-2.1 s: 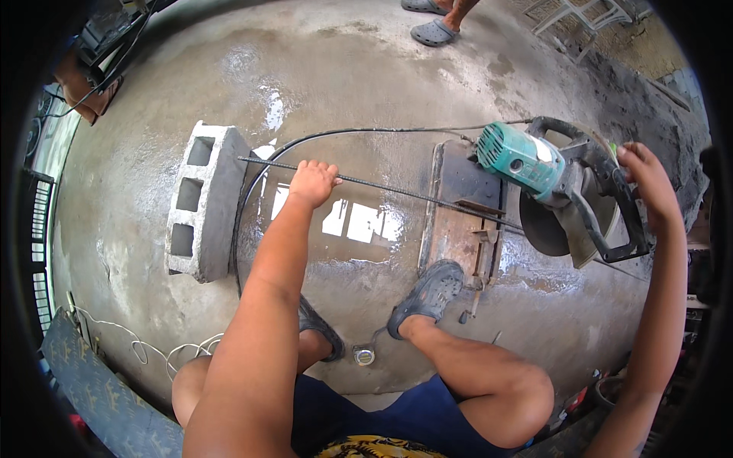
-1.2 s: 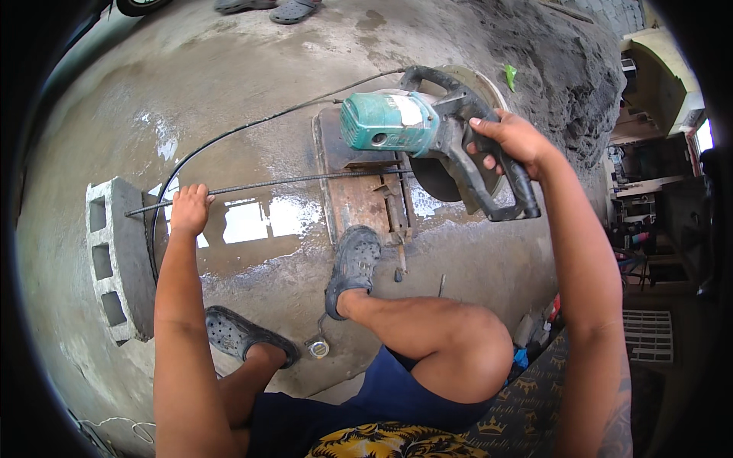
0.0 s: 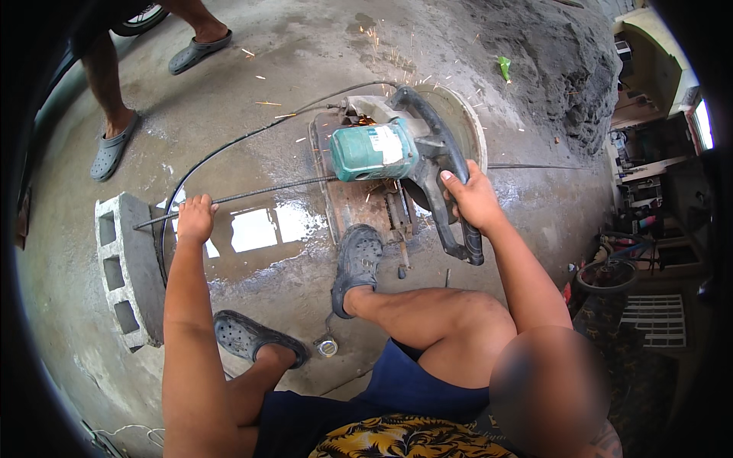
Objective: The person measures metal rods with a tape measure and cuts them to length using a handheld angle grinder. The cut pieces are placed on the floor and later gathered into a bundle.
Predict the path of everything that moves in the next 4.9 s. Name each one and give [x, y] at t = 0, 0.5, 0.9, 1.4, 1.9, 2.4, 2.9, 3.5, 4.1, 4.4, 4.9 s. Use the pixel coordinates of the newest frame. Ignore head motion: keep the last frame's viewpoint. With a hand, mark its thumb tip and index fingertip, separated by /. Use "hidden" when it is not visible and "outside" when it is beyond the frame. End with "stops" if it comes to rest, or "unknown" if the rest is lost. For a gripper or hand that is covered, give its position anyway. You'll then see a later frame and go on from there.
teal chop saw: [397, 160] [396, 161] [397, 161] [396, 159] [394, 160] [408, 135] [405, 145] [407, 133] stops
cut length of steel rebar: [261, 191] [262, 187] [262, 186] [261, 186] [259, 188] [251, 190] [153, 278] [134, 280] outside [349, 18] outside
yellow tape measure: [328, 346] [328, 346] [328, 346] [328, 346] [328, 346] [328, 346] [328, 346] [327, 331] [207, 339] [206, 325] [323, 329]
left hand: [214, 207]/[206, 206] [213, 204]/[205, 202] [214, 204]/[206, 202] [214, 204]/[205, 202] [214, 204]/[204, 203] [204, 208]/[192, 209] [115, 309]/[100, 313] [111, 373]/[109, 387] [198, 296]/[186, 272] [210, 286]/[179, 281] [145, 264]/[140, 258]
right hand: [443, 174]/[452, 175] [442, 177]/[451, 178] [442, 177]/[451, 178] [442, 177]/[451, 178] [438, 182]/[449, 180] [447, 86]/[456, 105] [436, 87]/[456, 74] [322, 349]/[318, 327] [219, 343]/[207, 278] [215, 328]/[199, 271] [293, 318]/[300, 318]

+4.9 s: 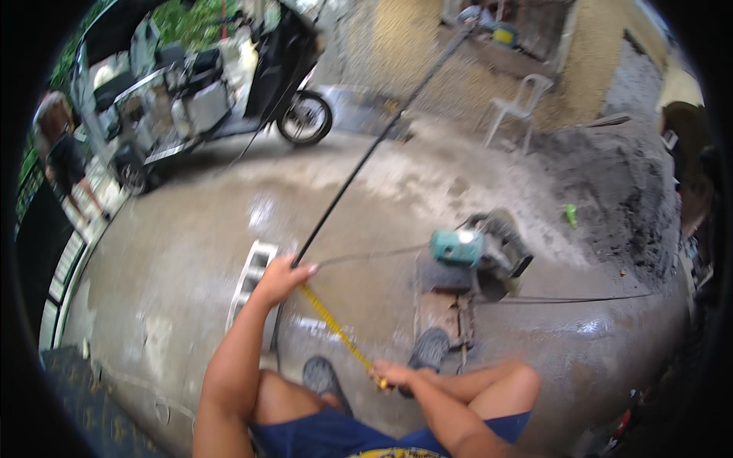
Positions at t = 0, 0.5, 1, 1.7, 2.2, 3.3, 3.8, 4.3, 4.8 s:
cut length of steel rebar: [376, 143] [349, 136] [365, 134] [344, 148] [331, 236] [325, 248] [291, 189] [299, 254] [288, 316]
yellow tape measure: [383, 380] [398, 273] [412, 251] [397, 255] [379, 372] [376, 367] [406, 354] [441, 351] [439, 372]
left hand: [312, 269]/[302, 271] [280, 251]/[280, 276] [291, 251]/[289, 276] [311, 240]/[311, 267] [325, 206]/[343, 229] [317, 210]/[336, 230] [292, 228]/[299, 252] [255, 297]/[248, 314] [253, 384]/[253, 399]
right hand: [364, 368]/[367, 374] [397, 248]/[387, 256] [413, 218]/[400, 227] [399, 224]/[385, 235] [374, 351]/[367, 359] [371, 348]/[367, 357] [399, 331]/[391, 336] [440, 325]/[427, 333] [431, 351]/[422, 364]

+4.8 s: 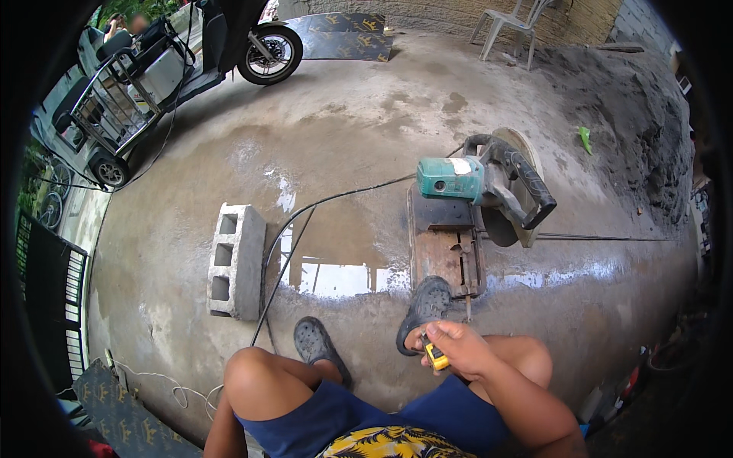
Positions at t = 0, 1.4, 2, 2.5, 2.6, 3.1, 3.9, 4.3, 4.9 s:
cut length of steel rebar: [282, 273] [336, 124] stops
short metal rod: hidden [511, 369] [511, 369] [511, 369] [511, 369] hidden hidden hidden [496, 369]
yellow tape measure: [435, 355] hidden hidden [453, 316] [450, 307] [429, 294] [234, 323] hidden hidden
left hand: [251, 356]/[255, 370] [270, 307]/[269, 297] [254, 291]/[250, 294] [266, 301]/[261, 296] [272, 301]/[266, 296] [301, 321]/[298, 295] [255, 353]/[225, 312] [246, 449]/[235, 451] [210, 358]/[202, 350]
right hand: [426, 328]/[415, 341] [501, 365]/[499, 364] [434, 368]/[434, 367] [458, 301]/[454, 301] [459, 289]/[452, 292] [418, 307]/[415, 303] [419, 263]/[407, 223] [560, 294]/[569, 263] [487, 401]/[488, 401]

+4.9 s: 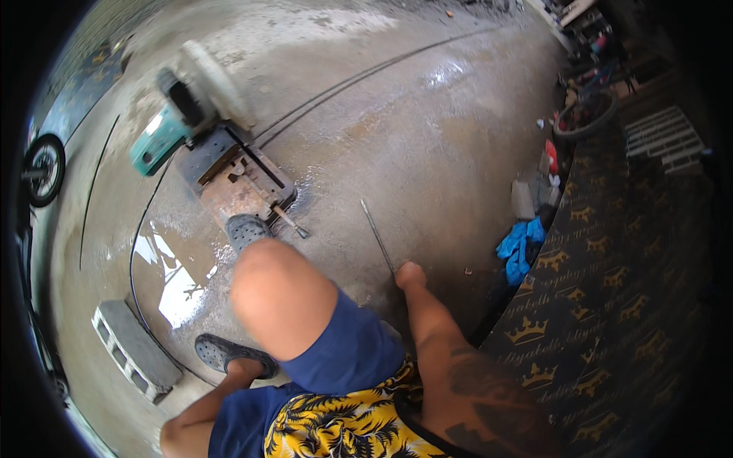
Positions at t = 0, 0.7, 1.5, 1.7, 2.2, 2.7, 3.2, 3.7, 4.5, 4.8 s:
long steel rebar: [366, 72] [366, 72] [385, 89] [396, 107] [403, 124] [402, 114] [369, 105] [278, 123] [191, 196] [168, 234]
short metal rod: [379, 240] [368, 202] [342, 161] [362, 178] [364, 207] stops
left hand: [199, 433]/[192, 433] [135, 387]/[118, 370] [188, 314]/[178, 293] [277, 218]/[272, 204] [200, 300]/[194, 288] [221, 306]/[215, 295] [272, 207]/[260, 197] [215, 200]/[211, 209] [167, 251]/[165, 257] [160, 263]/[158, 268]
right hand: [404, 271]/[407, 270] [375, 242]/[379, 243] [360, 193]/[365, 199] [380, 211]/[386, 219] [375, 251]/[384, 255] [344, 185]/[351, 191] [272, 211]/[278, 223] [256, 255]/[262, 266] [274, 191]/[282, 195] [238, 31]/[253, 29]

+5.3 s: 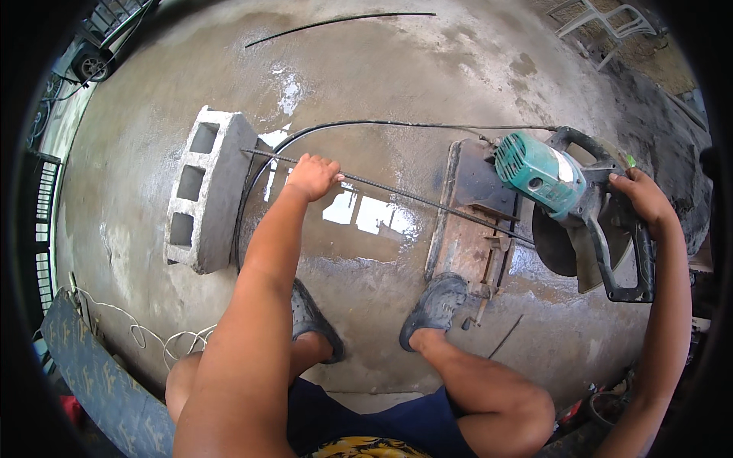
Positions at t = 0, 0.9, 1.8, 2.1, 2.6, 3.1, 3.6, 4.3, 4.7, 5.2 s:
teal chop saw: [550, 200] [552, 203] [523, 224] [522, 226] [516, 222] [517, 220] [517, 215] [511, 221] [533, 196] [534, 193]
cut length of steel rebar: hidden hidden hidden hidden hidden hidden hidden [358, 171] [350, 182] [252, 130]
long steel rebar: [412, 196] [417, 198] [455, 214] [457, 214] [450, 207] [586, 263] [593, 259] [678, 325] stops
left hand: [340, 177]/[329, 173] [332, 174]/[321, 171] [325, 173]/[314, 169] [326, 173]/[315, 170] [322, 170]/[314, 166] [319, 161]/[309, 162] [314, 154]/[304, 157] [316, 158]/[306, 158] [317, 179]/[304, 178] [170, 170]/[159, 180]
right hand: [615, 176]/[615, 176] [611, 177]/[608, 184] [566, 245]/[576, 245] [563, 248]/[573, 246] [556, 251]/[571, 247] [557, 258]/[575, 248] [552, 251]/[571, 240] [539, 258]/[558, 249] [585, 178]/[582, 188] [587, 179]/[587, 184]

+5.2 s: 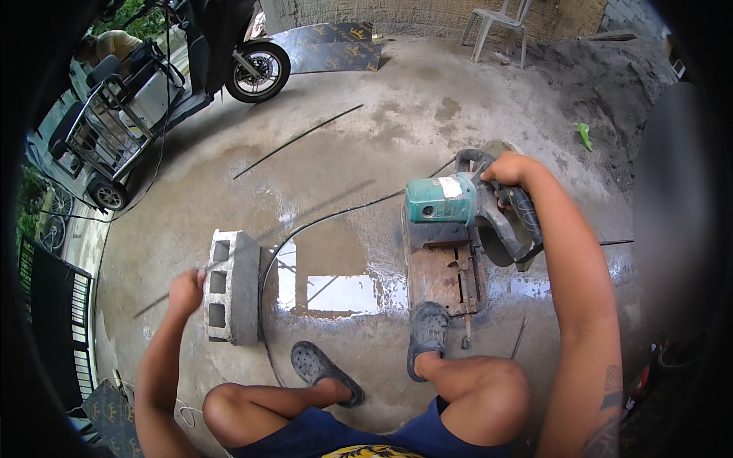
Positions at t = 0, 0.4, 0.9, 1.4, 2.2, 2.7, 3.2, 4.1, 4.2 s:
cut length of steel rebar: [254, 240] [284, 160] [294, 148] stops
long steel rebar: [616, 242] [616, 242] [616, 242] [616, 242] [616, 242] [616, 242] [624, 313] [491, 254] [485, 249]
short metal rod: [518, 338] [518, 338] [518, 338] [501, 352] [519, 286] [510, 375] [512, 373] [516, 367] [516, 367]
left hand: [204, 271]/[197, 278] [248, 208]/[225, 188] [254, 351]/[252, 334] [228, 330]/[228, 320] [229, 328]/[221, 314] [236, 325]/[231, 310] [363, 348]/[365, 330] [381, 259]/[367, 260] [377, 253]/[364, 253]
right hand: [482, 179]/[492, 182] [477, 180]/[486, 181] [565, 279]/[564, 280] [484, 390]/[492, 392] [509, 317]/[503, 323] [503, 394]/[505, 402] [502, 330]/[500, 331] [432, 348]/[420, 347] [435, 349]/[424, 348]

